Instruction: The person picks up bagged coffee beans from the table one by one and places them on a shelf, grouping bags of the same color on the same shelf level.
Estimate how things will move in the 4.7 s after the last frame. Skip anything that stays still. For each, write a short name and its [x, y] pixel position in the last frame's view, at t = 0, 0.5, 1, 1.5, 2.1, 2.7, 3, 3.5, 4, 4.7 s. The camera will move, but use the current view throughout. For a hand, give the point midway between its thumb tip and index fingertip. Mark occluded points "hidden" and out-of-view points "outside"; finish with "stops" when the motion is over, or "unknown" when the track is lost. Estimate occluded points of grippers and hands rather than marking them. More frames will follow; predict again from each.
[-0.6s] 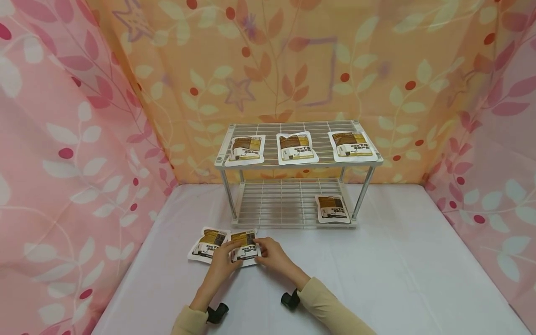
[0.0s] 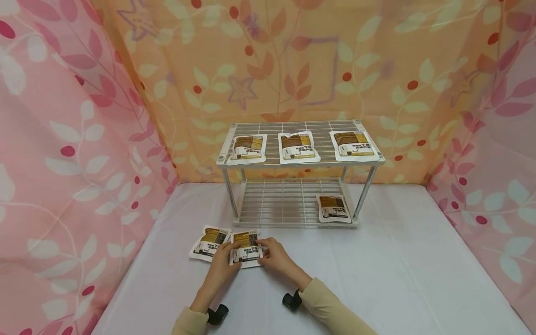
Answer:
white and brown coffee bag: [245, 248] [250, 246] [252, 243] [260, 239] [272, 232] [283, 227] [287, 224] [291, 219] [293, 212] [294, 209]
left hand: [238, 256] [240, 255] [244, 252] [252, 246] [264, 240] [274, 236] [279, 231] [284, 226] [285, 220] [287, 216]
right hand: [256, 252] [258, 251] [263, 249] [271, 245] [282, 240] [292, 236] [296, 232] [301, 228] [302, 221] [303, 218]

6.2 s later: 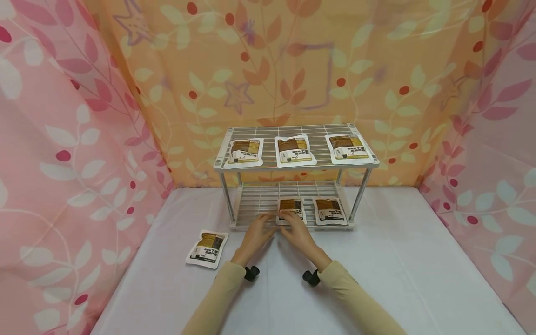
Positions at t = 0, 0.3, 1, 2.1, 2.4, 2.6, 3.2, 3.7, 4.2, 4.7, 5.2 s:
white and brown coffee bag: [207, 248] [207, 248] [207, 248] [207, 248] [207, 248] [209, 249] [211, 249] [213, 249] [218, 249] [224, 247] [231, 244]
left hand: [274, 223] [266, 228] [251, 236] [220, 239] [208, 241] [203, 243] [200, 250] [200, 254] [205, 256] [213, 253] [220, 252]
right hand: [278, 221] [271, 225] [260, 235] [238, 251] [231, 253] [229, 254] [222, 255] [220, 259] [224, 259] [230, 257] [238, 254]

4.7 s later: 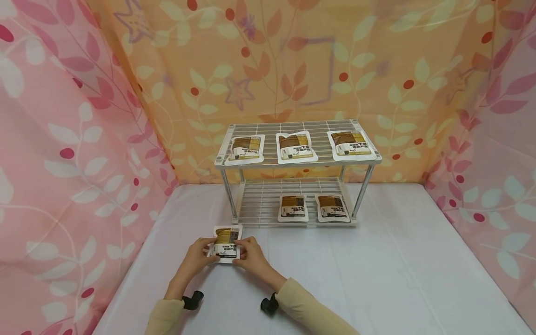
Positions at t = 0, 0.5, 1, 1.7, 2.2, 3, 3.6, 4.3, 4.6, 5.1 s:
white and brown coffee bag: [226, 244] [233, 240] [240, 235] [251, 228] [253, 219] [255, 210] stops
left hand: [215, 250] [222, 248] [231, 242] [241, 235] [245, 229] [247, 219] stops
right hand: [232, 253] [240, 250] [249, 244] [258, 237] [260, 229] [262, 220] [262, 218] [266, 217] [268, 217] [273, 221]

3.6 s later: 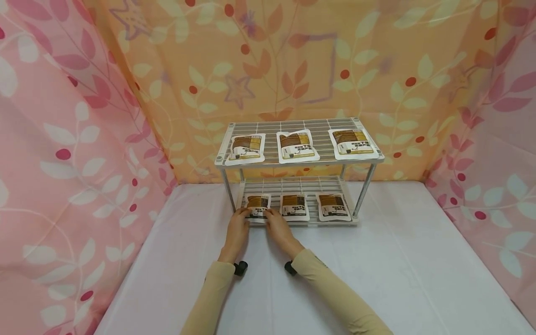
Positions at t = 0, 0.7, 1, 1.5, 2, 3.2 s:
left hand: [248, 218] [248, 217] [250, 218] [248, 221] [246, 224] [234, 224]
right hand: [263, 218] [267, 216] [269, 217] [274, 221] [285, 219] [319, 220]

